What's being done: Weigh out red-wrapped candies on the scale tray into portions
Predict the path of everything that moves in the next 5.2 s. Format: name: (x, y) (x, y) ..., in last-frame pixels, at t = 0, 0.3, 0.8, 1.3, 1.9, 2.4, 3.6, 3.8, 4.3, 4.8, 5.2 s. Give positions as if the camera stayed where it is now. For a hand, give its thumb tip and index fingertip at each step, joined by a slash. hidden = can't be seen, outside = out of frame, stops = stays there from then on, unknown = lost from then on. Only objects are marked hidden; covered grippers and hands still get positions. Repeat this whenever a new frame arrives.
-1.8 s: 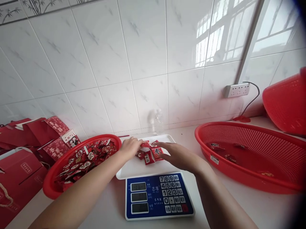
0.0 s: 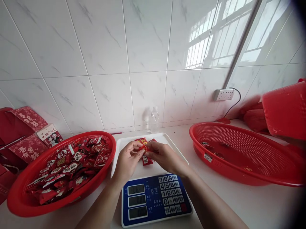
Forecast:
dark red candy packet with white emblem: (155, 146) (151, 154) stops
small bright red candy: (145, 148) (164, 132) (155, 143) (152, 139) (151, 145) stops
left hand: (145, 148)/(143, 147) (138, 144)/(137, 144) (156, 169)/(156, 164) (134, 144)/(136, 144) (141, 156)/(143, 151) (140, 156)/(144, 150) (96, 173)/(97, 161) (91, 181)/(96, 166) (94, 165)/(90, 168) (85, 146)/(86, 150) (84, 187)/(94, 177)
right hand: (147, 152)/(144, 153) (164, 135)/(163, 137) (156, 144)/(153, 145) (155, 142)/(153, 140) (158, 148)/(151, 146) (159, 150)/(154, 147) (162, 143)/(159, 143) (162, 143)/(159, 143) (160, 145)/(157, 143) (159, 146)/(156, 144) (159, 147)/(155, 145)

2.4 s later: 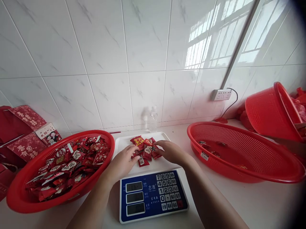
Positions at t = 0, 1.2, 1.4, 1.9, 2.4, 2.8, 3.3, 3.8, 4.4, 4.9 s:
red candy packet with white label: (156, 153) (156, 153) (156, 153) (156, 153) (156, 153) (156, 153) (156, 153) (156, 153) (157, 152) (174, 137)
large puffy red snack packet: hidden hidden hidden hidden hidden hidden hidden (71, 150) (84, 129) (94, 134)
bunch of dark red candy packets: hidden hidden hidden hidden hidden hidden hidden (59, 163) (89, 149) (96, 155)
left hand: (139, 155)/(142, 149) (95, 171)/(96, 159) (90, 178)/(95, 164) (93, 163)/(89, 166) (84, 144)/(85, 148) (83, 184)/(93, 175) (82, 176)/(91, 164) (70, 142)/(67, 139) (85, 130)/(91, 122) (95, 132)/(100, 124)
right hand: (157, 148)/(152, 146) (159, 141)/(157, 142) (160, 141)/(157, 141) (158, 143)/(155, 142) (157, 144)/(154, 142) (157, 145)/(153, 144) (157, 146)/(152, 144) (156, 147)/(151, 144) (156, 152)/(155, 148) (180, 137)/(174, 134)

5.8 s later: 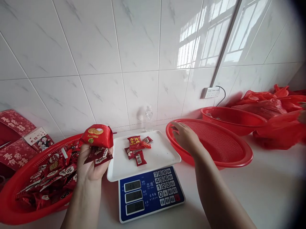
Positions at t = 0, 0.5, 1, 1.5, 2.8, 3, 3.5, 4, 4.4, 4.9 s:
red candy packet with barcode: (140, 158) (140, 158) (140, 158) (140, 158) (170, 154) (171, 155) hidden hidden hidden hidden
dark red candy packet: (130, 153) (130, 153) (130, 153) (130, 153) (130, 153) (130, 153) (130, 153) (145, 136) (156, 125) hidden
dark red candy packet with white emblem: (175, 131) (198, 140) stops
red candy packet with yellow print: (135, 142) (135, 142) (135, 142) (135, 142) (135, 142) (135, 142) (135, 142) (131, 139) (161, 143) (214, 150)
large puffy red snack packet: (98, 136) (101, 137) (106, 137) (104, 137) (102, 137) (102, 137) (102, 137) (96, 138) (111, 137) (133, 143)
bunch of dark red candy packets: (99, 155) (102, 157) (106, 157) (105, 157) (103, 158) (103, 157) (103, 158) (96, 159) (109, 157) (128, 159)
left hand: (95, 135)/(95, 127) (96, 134)/(97, 126) (99, 132)/(102, 124) (98, 133)/(100, 125) (94, 133)/(98, 123) (93, 132)/(97, 124) (94, 132)/(99, 124) (85, 130)/(92, 124) (100, 132)/(106, 125) (128, 136)/(127, 135)
right hand: (174, 130)/(169, 123) (147, 152)/(141, 153) (156, 139)/(154, 132) (153, 145)/(150, 147) (170, 146)/(166, 142) (170, 157)/(166, 155) (160, 145)/(158, 135) (130, 149)/(127, 146) (162, 128)/(158, 125) (140, 142)/(138, 128)

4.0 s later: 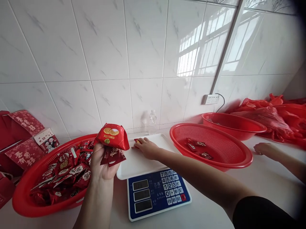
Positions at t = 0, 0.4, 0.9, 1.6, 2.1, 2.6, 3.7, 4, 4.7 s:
dark red candy packet: (153, 138) (163, 127) hidden hidden hidden hidden hidden hidden hidden
red candy packet with yellow print: (138, 141) (168, 145) (217, 152) stops
large puffy red snack packet: (113, 136) (124, 137) (144, 143) (147, 140) (150, 140) (153, 134) (155, 137) stops
bunch of dark red candy packets: (113, 156) (122, 155) (140, 157) (140, 155) (141, 157) (134, 151) (142, 153) (143, 153) (153, 152)
left hand: (103, 128)/(110, 124) (114, 131)/(120, 125) (140, 136)/(138, 135) (140, 135)/(136, 135) (146, 138)/(136, 134) (134, 134)/(129, 135) (149, 144)/(145, 140) (147, 141)/(146, 139) (141, 154)/(143, 154)
right hand: (137, 150)/(133, 147) (168, 130)/(164, 128) (150, 142)/(148, 129) (149, 144)/(150, 128) (155, 134)/(150, 136) (152, 137)/(152, 134) (149, 142)/(147, 142) (147, 145)/(144, 142) (155, 149)/(149, 145)

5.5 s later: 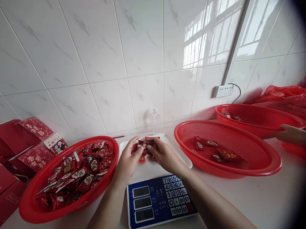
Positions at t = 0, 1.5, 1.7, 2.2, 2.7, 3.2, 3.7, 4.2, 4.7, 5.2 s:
bunch of dark red candy packets: (145, 150) (147, 158) stops
left hand: (143, 145)/(141, 136) (147, 163)/(148, 159) (147, 161)/(147, 155) (147, 164)/(148, 156) (149, 158)/(151, 158) (147, 169)/(147, 162) (151, 164)/(146, 149) (152, 165)/(152, 153) (148, 163)/(148, 152) (148, 163)/(147, 151)
right hand: (147, 145)/(144, 144) (152, 151)/(148, 152) (154, 153)/(152, 159) (152, 156)/(148, 155) (156, 162)/(149, 159) (154, 164)/(149, 162) (153, 153)/(147, 149) (155, 153)/(149, 148) (158, 159)/(150, 149) (158, 159)/(150, 149)

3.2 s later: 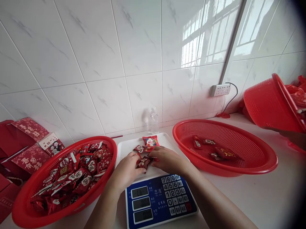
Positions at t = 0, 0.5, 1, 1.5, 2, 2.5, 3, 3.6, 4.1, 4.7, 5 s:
bright red candy packet: hidden hidden hidden hidden hidden hidden hidden hidden hidden (64, 190) (67, 183)
dark red candy packet with gold print: hidden hidden hidden hidden hidden hidden hidden hidden hidden (71, 170) (68, 164)
left hand: (145, 169)/(145, 162) (149, 164)/(144, 149) (150, 166)/(150, 153) (146, 163)/(147, 152) (147, 163)/(145, 151) (147, 163)/(148, 158) (133, 153)/(135, 152) (90, 193)/(96, 179) (94, 183)/(94, 185) (80, 176)/(82, 165) (81, 164)/(81, 158)
right hand: (153, 164)/(147, 162) (152, 153)/(145, 149) (154, 153)/(148, 148) (157, 159)/(148, 149) (157, 159)/(148, 149) (157, 160)/(148, 157) (159, 145)/(155, 141) (160, 147)/(156, 142) (157, 152)/(154, 146) stops

